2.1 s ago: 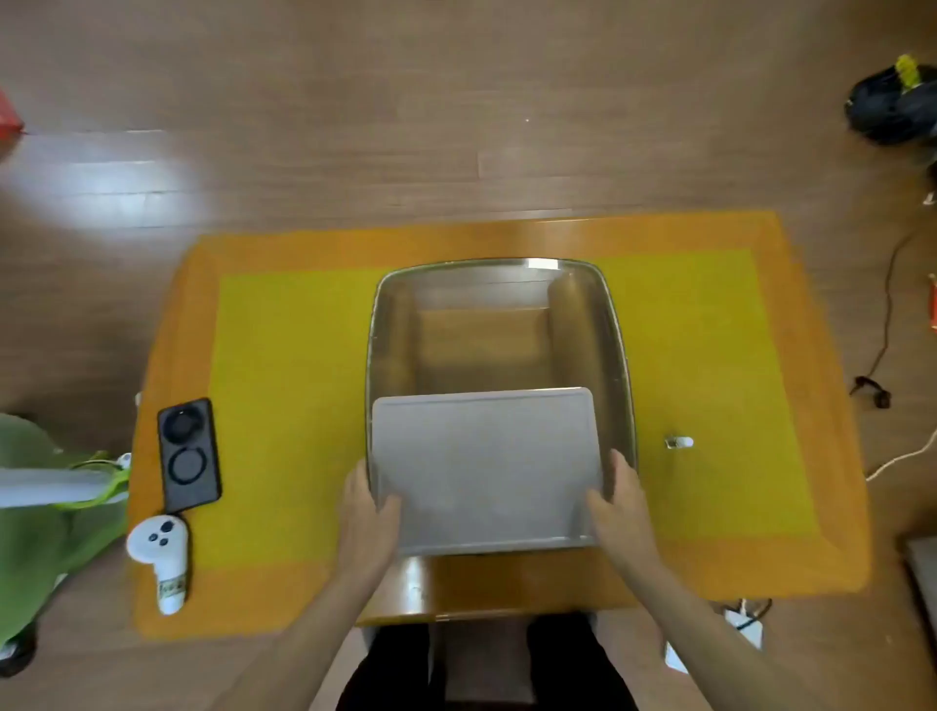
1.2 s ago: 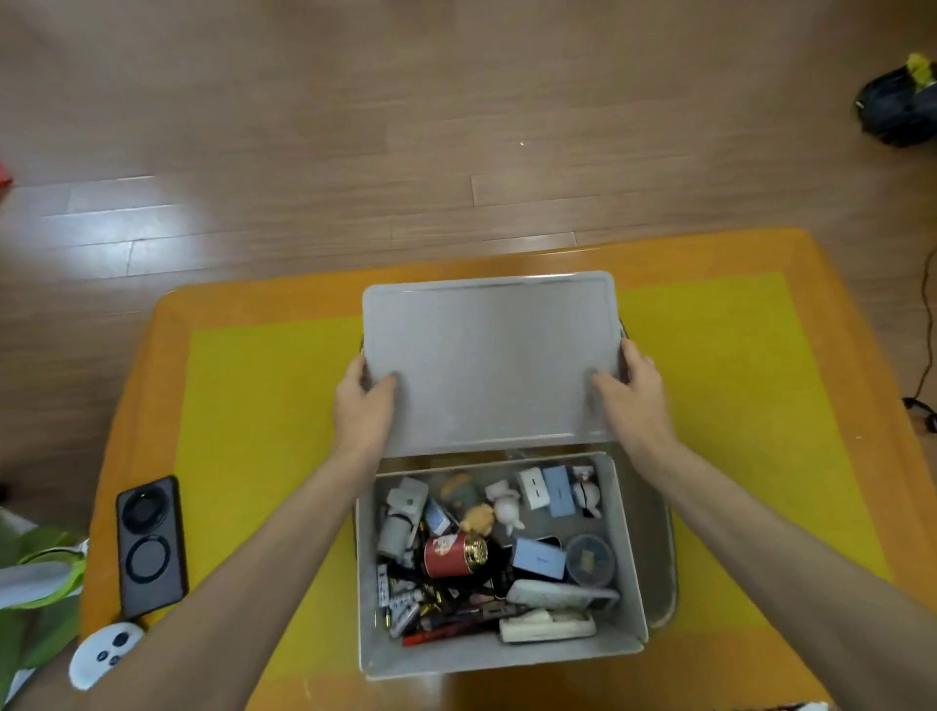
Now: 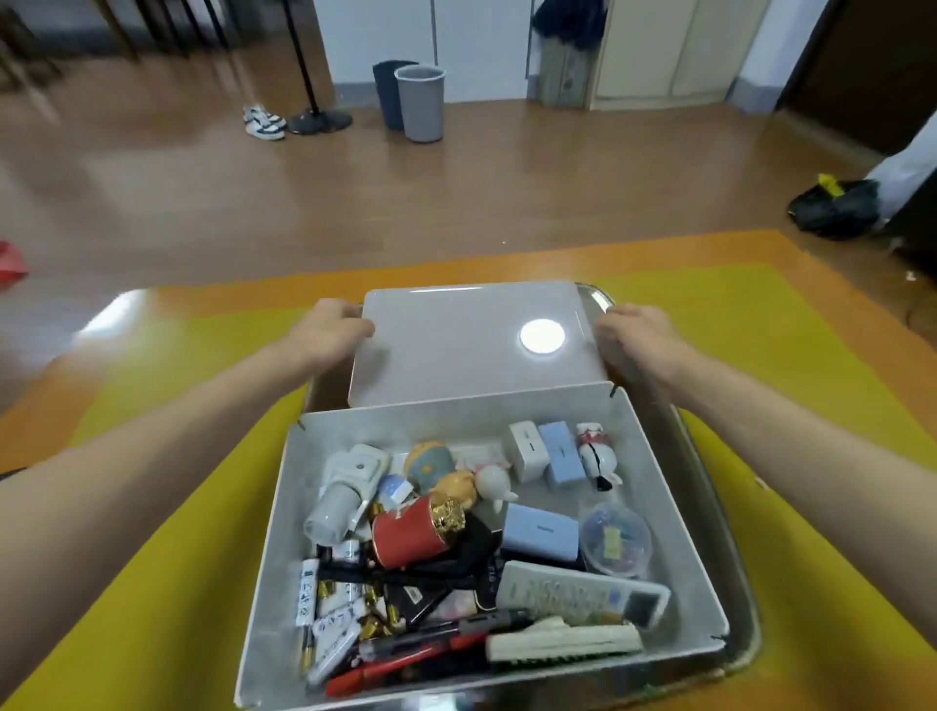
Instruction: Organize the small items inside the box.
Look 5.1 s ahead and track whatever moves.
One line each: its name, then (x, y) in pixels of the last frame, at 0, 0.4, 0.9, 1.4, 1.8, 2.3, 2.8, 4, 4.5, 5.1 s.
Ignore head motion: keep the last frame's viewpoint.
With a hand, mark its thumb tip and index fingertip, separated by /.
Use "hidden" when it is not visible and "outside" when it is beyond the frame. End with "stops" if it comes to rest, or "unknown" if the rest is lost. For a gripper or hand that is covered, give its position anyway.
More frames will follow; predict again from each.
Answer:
small white-capped bottle: (781, 474) (781, 474) (774, 458) (641, 434) (533, 437) (556, 426) (520, 426) hidden hidden hidden
red and gold cup ornament: (417, 528) (417, 528) (448, 511) (410, 512) (433, 540) (435, 551) stops
white bunny figurine: (493, 484) (493, 484) (493, 484) (493, 484) (493, 484) (503, 477) (416, 476) (501, 484) stops
light blue charger: (561, 452) (561, 452) (561, 452) (561, 452) (561, 452) (561, 452) (561, 452) (561, 452) (561, 455) (581, 431)
left hand: (368, 327)/(370, 335) (468, 463)/(472, 441) (476, 549)/(475, 504) (445, 544)/(439, 486) (454, 561)/(442, 505) (522, 496)/(484, 481) (422, 515)/(413, 478) (488, 499)/(498, 483) (511, 504)/(503, 492) (509, 480)/(516, 463)
right hand: (596, 322)/(591, 327) (770, 421)/(765, 379) (758, 472)/(757, 467) (605, 440)/(630, 446) (513, 458)/(529, 443) (538, 438)/(552, 426) (506, 437)/(516, 422) (604, 452)/(597, 442) (578, 483)/(554, 429) (574, 478)/(584, 407)

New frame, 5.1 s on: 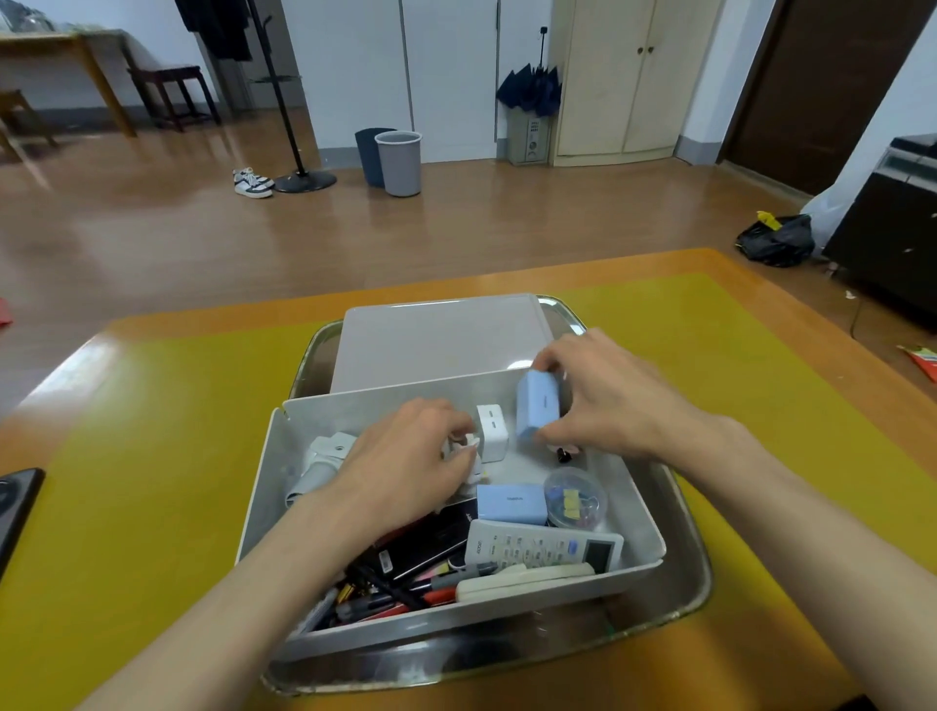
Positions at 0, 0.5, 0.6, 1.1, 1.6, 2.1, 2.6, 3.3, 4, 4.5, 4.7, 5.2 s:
white bunny figurine: (468, 457) (467, 464) (467, 466) (466, 472) (466, 472) (466, 472) (464, 467) (468, 465) (497, 425) (513, 422) (519, 416) (520, 413)
white cat figurine with red and black details: (565, 452) (565, 452) (565, 452) (565, 452) (565, 452) (565, 452) (551, 441) (533, 427) (554, 404) (552, 418) (551, 410) (552, 406)
light blue charger: (537, 406) (584, 369) (582, 370) (574, 390) (569, 503) (559, 539) stops
white charger: (492, 431) (499, 439) (497, 437) (478, 425) (417, 544) (419, 553) (432, 537) stops
left hand: (472, 443)/(479, 432) (497, 448)/(502, 415) (502, 453)/(504, 413) (489, 453)/(500, 400) (442, 558)/(434, 520) (442, 520)/(417, 509) (462, 454)/(447, 439) (467, 470)/(461, 444) (494, 418)/(496, 411) (509, 423)/(509, 414) (516, 415)/(515, 407) (518, 410)/(516, 398)
right hand: (528, 438)/(536, 379) (577, 359)/(598, 380) (575, 361)/(600, 381) (564, 385)/(580, 386) (537, 518)/(608, 499) (525, 494)/(585, 506) (542, 420)/(544, 423) (540, 419)/(531, 403) (562, 401)/(530, 383) (560, 405)/(537, 397) (561, 399)/(542, 388) (551, 392)/(540, 381)

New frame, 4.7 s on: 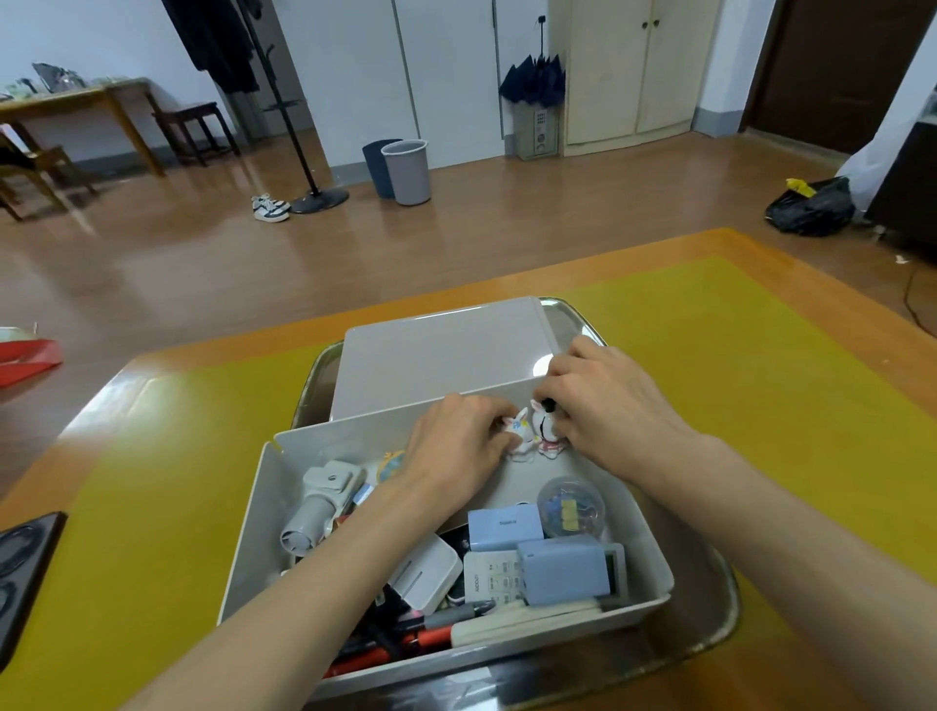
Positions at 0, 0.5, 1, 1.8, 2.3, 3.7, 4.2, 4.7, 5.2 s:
orange and teal bear figurine: (389, 465) (389, 465) (389, 465) (423, 494) (405, 477) (346, 475) (465, 471) (467, 486) (451, 457)
left hand: (513, 432)/(512, 423) (515, 427)/(512, 413) (520, 429)/(507, 406) (441, 503)/(416, 469) (422, 496)/(399, 463) (378, 505)/(372, 441) (471, 501)/(468, 461) (462, 480)/(476, 452) (510, 544)/(507, 507)
right hand: (559, 412)/(539, 401) (549, 405)/(536, 393) (539, 410)/(538, 386) (510, 443)/(523, 450) (512, 432)/(514, 442) (473, 489)/(483, 486) (525, 518)/(543, 537) (579, 462)/(568, 467) (566, 593)/(568, 540)

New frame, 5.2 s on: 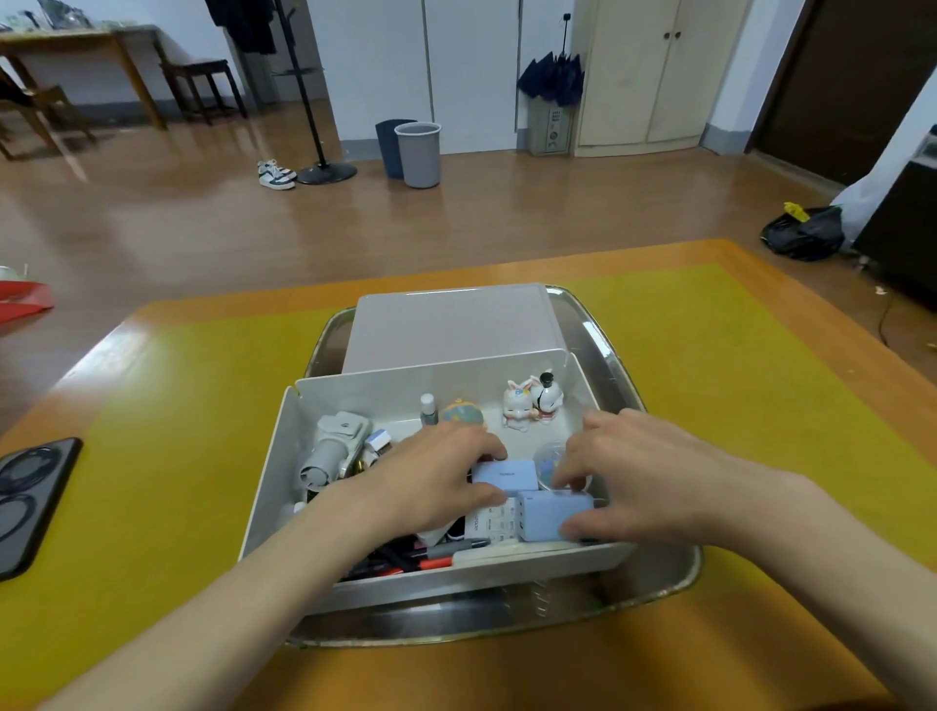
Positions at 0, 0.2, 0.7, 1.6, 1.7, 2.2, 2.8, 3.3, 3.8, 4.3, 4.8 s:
small white-capped bottle: (429, 409) (429, 409) hidden hidden hidden hidden hidden hidden hidden hidden (419, 426)
light blue charger: (555, 516) (558, 515) (533, 404) (536, 433) (535, 430) (544, 437) stops
light blue charger: (505, 475) (501, 474) (449, 449) (462, 438) (468, 435) (541, 405) (541, 407) (539, 409) (541, 408) stops
orange and teal bear figurine: (461, 415) (461, 415) (461, 415) (461, 415) hidden hidden hidden (466, 433) (480, 435) (489, 433) (488, 437)
left hand: (509, 491)/(507, 462) (509, 488)/(502, 465) (450, 452)/(445, 434) (460, 439)/(451, 426) (468, 438)/(462, 424) (537, 409)/(531, 394) (540, 407)/(536, 383) (472, 446)/(465, 399) (485, 452)/(476, 429) (493, 450)/(484, 429) (423, 415)/(429, 386)
right hand: (558, 529)/(560, 491) (558, 539)/(568, 493) (544, 417)/(541, 385) (558, 424)/(559, 422) (559, 418)/(561, 420) (593, 379)/(584, 375) (565, 400)/(556, 381) (552, 415)/(542, 377) (550, 416)/(538, 385) (561, 404)/(547, 379) (547, 412)/(540, 379)

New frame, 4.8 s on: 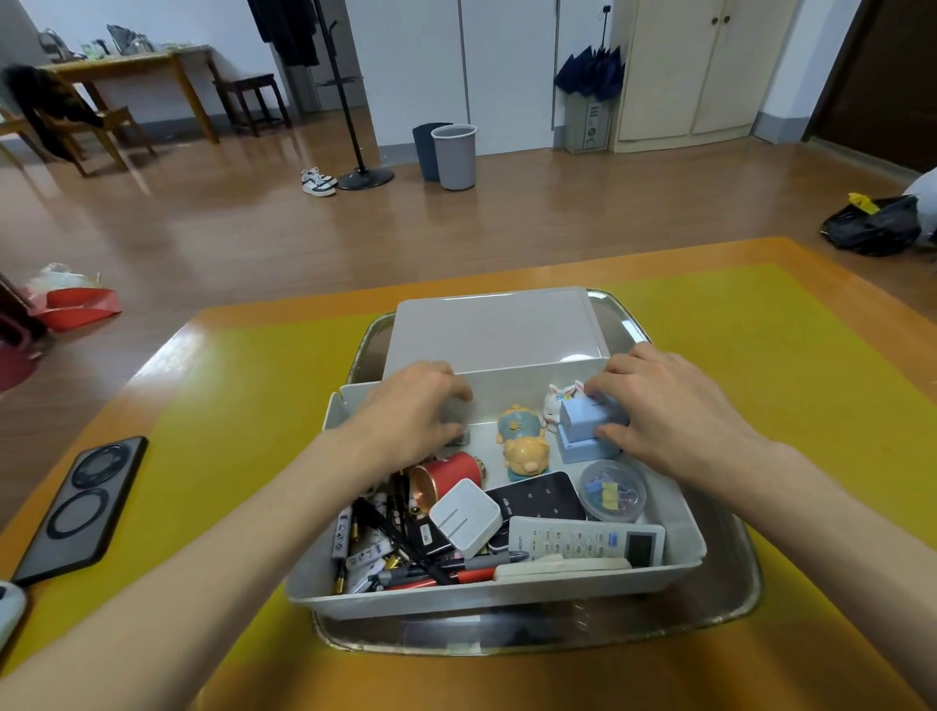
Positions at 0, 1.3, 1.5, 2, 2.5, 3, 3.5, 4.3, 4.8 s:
small white-capped bottle: (460, 435) (547, 415) (548, 421) stops
white charger: (466, 516) (466, 516) (466, 516) (466, 516) (466, 516) (471, 515) (491, 443) (602, 443) (609, 439)
white remote control: (586, 541) (586, 541) (586, 541) (586, 541) (586, 541) (586, 541) (586, 541) (586, 541) (623, 547)
left hand: (463, 423)/(469, 394) (546, 417)/(558, 410) (545, 425)/(557, 419) (537, 467)/(522, 422) (522, 473)/(517, 441) (496, 542)/(497, 475) (502, 452)/(503, 403) (556, 503)/(552, 495) (601, 534)/(608, 524)
right hand: (591, 423)/(584, 388) (599, 421)/(586, 396) (599, 421)/(587, 394) (597, 420)/(582, 390) (596, 477)/(587, 447) (596, 502)/(582, 465) (574, 467)/(575, 439) (603, 449)/(595, 420) (606, 452)/(607, 423)

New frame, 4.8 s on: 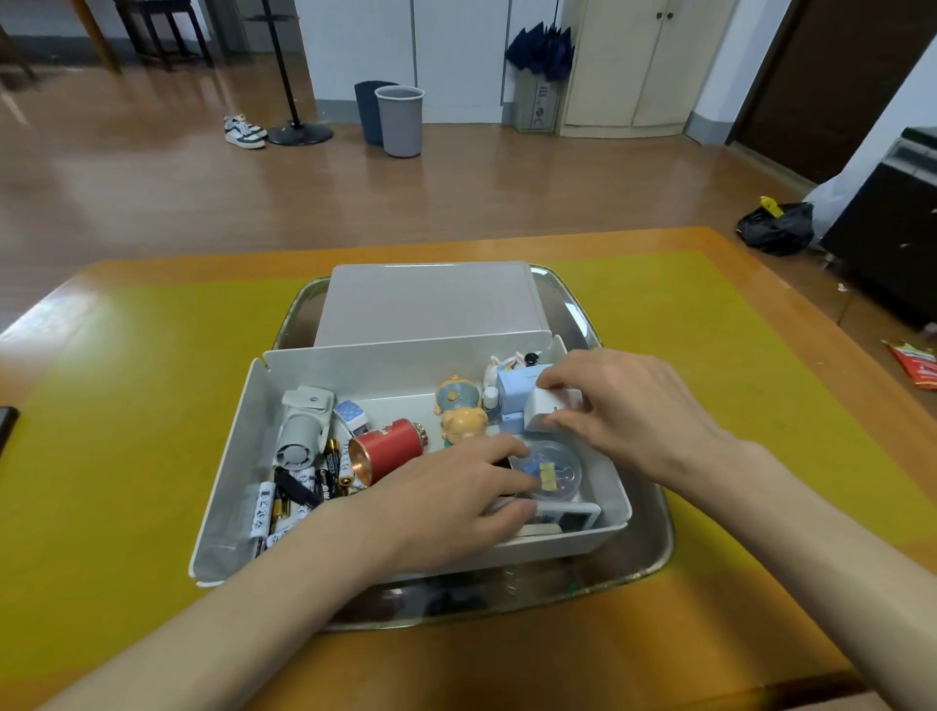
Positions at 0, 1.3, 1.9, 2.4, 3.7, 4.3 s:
white charger: (548, 409) (528, 426) stops
white remote control: (556, 513) (495, 507) (527, 455) (539, 414) (503, 523) (525, 524)
cream plastic stapler-like tool: (536, 529) (536, 529) (494, 521) (504, 518) (522, 476) (529, 483)
left hand: (537, 501)/(543, 491) (411, 483)/(402, 466) (426, 536)/(422, 513) (476, 518)/(478, 501) (495, 502)/(495, 475) (462, 536)/(481, 536)
right hand: (544, 422)/(546, 394) (507, 513)/(511, 501) (540, 462)/(558, 459) (554, 416)/(564, 423) (537, 492)/(534, 471) (552, 503)/(543, 471)

